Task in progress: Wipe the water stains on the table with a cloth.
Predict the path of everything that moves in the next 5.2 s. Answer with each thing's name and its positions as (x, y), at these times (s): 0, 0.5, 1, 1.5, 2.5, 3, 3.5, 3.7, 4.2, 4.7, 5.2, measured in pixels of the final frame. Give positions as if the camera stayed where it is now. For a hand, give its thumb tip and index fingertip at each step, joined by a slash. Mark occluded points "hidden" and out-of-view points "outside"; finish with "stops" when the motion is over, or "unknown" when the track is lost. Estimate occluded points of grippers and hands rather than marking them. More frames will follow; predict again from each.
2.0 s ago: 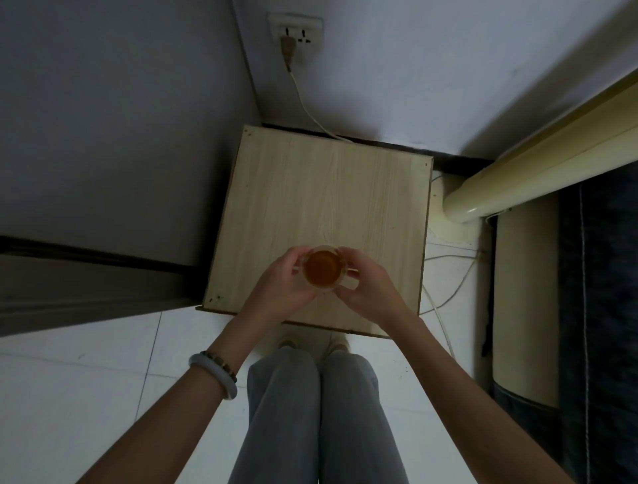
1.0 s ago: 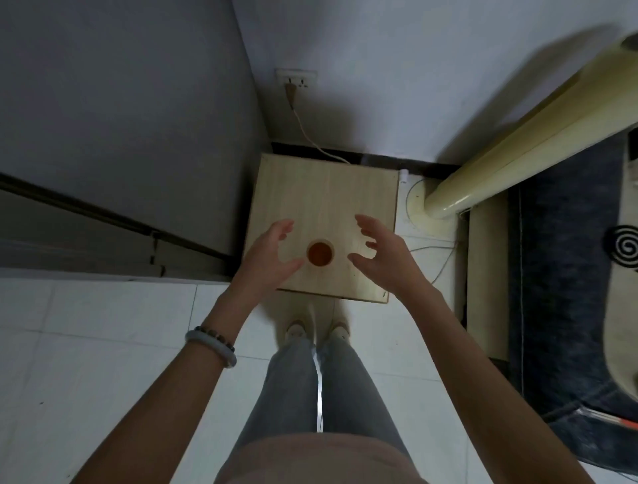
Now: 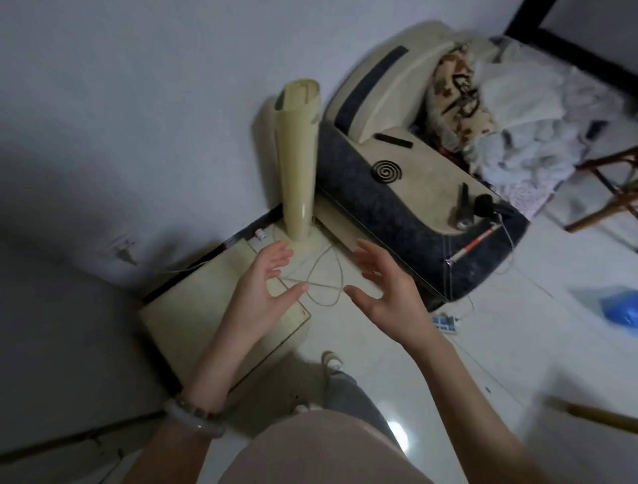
left hand: (307, 289)/(290, 243) (457, 356)/(468, 304) outside outside outside outside outside outside outside outside outside
right hand: (343, 287)/(355, 239) (507, 388)/(551, 353) outside outside outside outside outside outside outside outside outside

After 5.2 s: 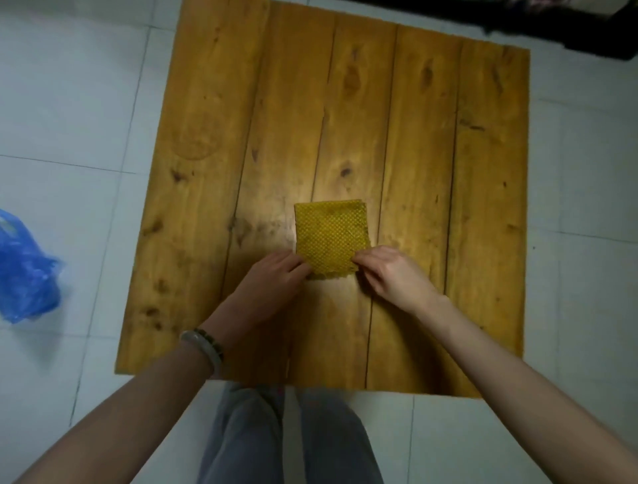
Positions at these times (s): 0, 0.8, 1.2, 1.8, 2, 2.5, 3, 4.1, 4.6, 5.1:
yellow-green woven cloth: (332, 237) (350, 302) (280, 304) (374, 284) (308, 268) (363, 334) (230, 340) (297, 265) (422, 306) (451, 355)
left hand: (300, 279)/(305, 271) (245, 330)/(220, 285) (214, 329)/(196, 287) (223, 340)/(205, 291) (222, 342)/(205, 291) (215, 343)/(194, 290) (172, 349)/(153, 308) (208, 329)/(198, 290) (313, 326)/(303, 276) (335, 325)/(330, 285)
right hand: (367, 273)/(353, 258) (311, 308)/(339, 272) (248, 321)/(254, 285) (353, 280)/(370, 253) (279, 268)/(290, 238) (340, 339)/(352, 307) (197, 353)/(212, 318) (273, 282)/(276, 247) (399, 305)/(418, 277) (426, 361)/(435, 328)

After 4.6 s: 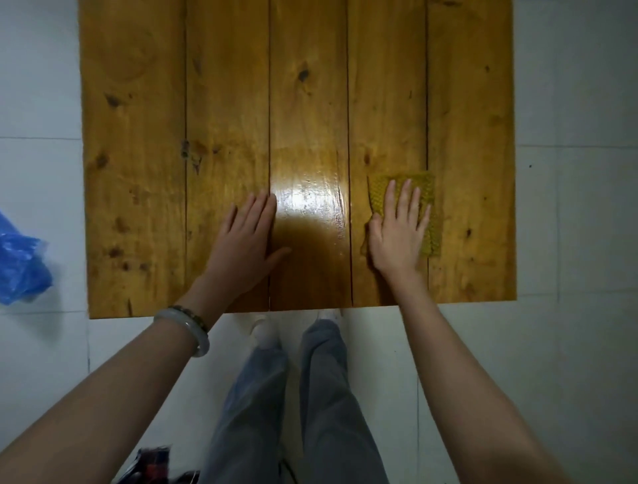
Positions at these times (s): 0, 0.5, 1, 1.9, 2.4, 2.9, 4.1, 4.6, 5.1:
yellow-green woven cloth: (404, 215) (439, 262) (418, 210) (337, 147) (430, 83) (248, 133) (359, 71) (478, 25) (369, 1)
left hand: (287, 246)/(270, 195) (312, 243)/(301, 202) (341, 222)/(323, 183) (268, 192)/(245, 153) (240, 162)/(215, 130) (214, 147)/(187, 119) (296, 92)/(271, 66) (297, 85)/(272, 56) (291, 78)/(257, 47)
right hand: (378, 215)/(396, 184) (413, 272)/(421, 238) (387, 211)/(403, 180) (302, 155)/(309, 120) (410, 79)/(428, 51) (226, 155)/(214, 120) (330, 88)/(330, 56) (460, 11)/outside (351, 14)/outside

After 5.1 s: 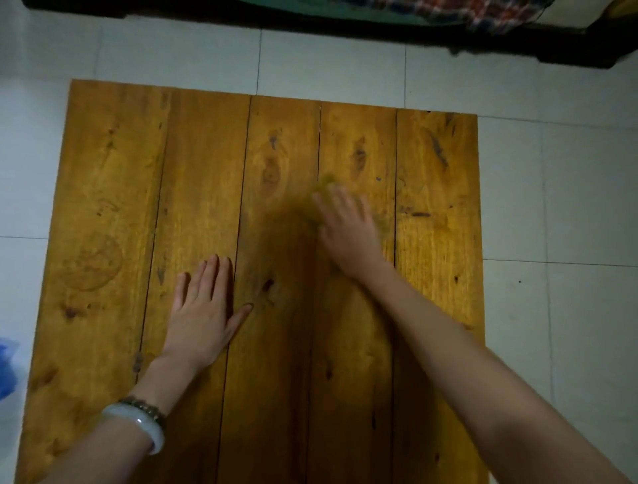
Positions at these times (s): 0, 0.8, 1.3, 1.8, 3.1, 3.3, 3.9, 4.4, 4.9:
yellow-green woven cloth: (338, 217) (418, 151) (221, 195) (271, 187) (111, 373) (73, 300) (114, 190) (166, 189) (104, 180)
left hand: (251, 303)/(223, 261) (269, 272)/(237, 232) (185, 283)/(167, 251) (136, 349)/(113, 317) (78, 461)/(63, 426) (91, 461)/(70, 421) (88, 389)/(65, 350) (119, 315)/(89, 279) (129, 305)/(101, 272)
right hand: (319, 228)/(318, 194) (403, 146)/(421, 119) (189, 207)/(183, 177) (256, 191)/(256, 158) (105, 399)/(77, 381) (68, 317)/(45, 289) (117, 201)/(89, 173) (168, 202)/(141, 174) (83, 189)/(62, 160)

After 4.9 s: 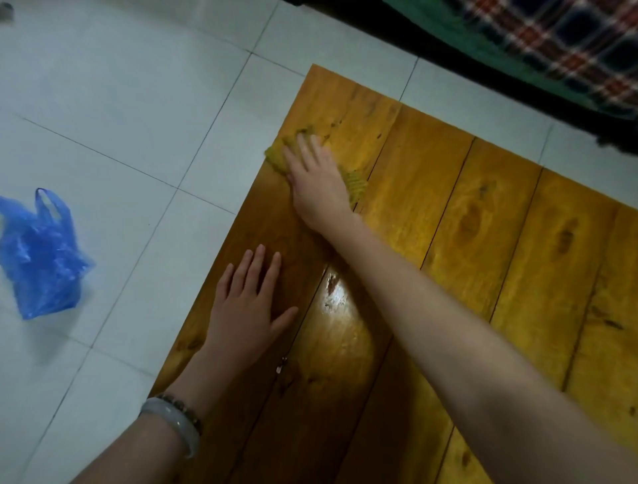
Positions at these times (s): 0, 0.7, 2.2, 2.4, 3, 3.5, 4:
yellow-green woven cloth: (313, 170) (291, 119) (337, 283) (321, 396) (348, 431) outside (366, 480)
left hand: (294, 303)/(271, 256) (294, 301)/(273, 255) (256, 428)/(245, 363) (260, 428)/(247, 363) (258, 428)/(249, 361) (322, 466)/(338, 427) (357, 438)/(354, 420)
right hand: (292, 172)/(286, 137) (281, 124)/(259, 95) (331, 312)/(309, 264) (321, 448)/(287, 407) (334, 464)/(319, 414) outside/(386, 465) outside

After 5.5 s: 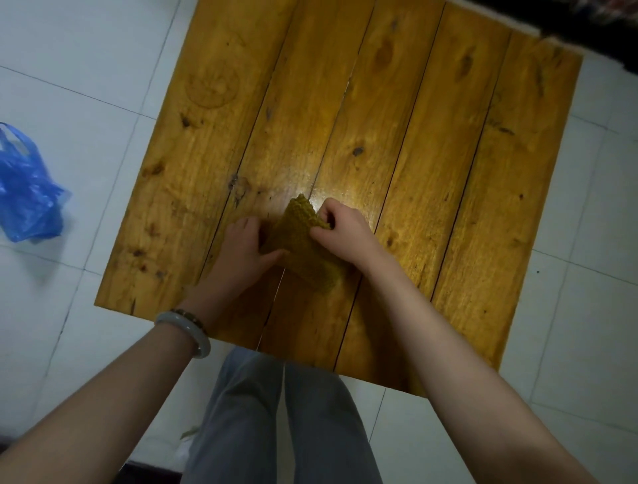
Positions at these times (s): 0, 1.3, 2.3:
yellow-green woven cloth: (304, 242) outside outside
left hand: (287, 249)/(268, 220) outside outside
right hand: (314, 229)/(326, 225) outside outside

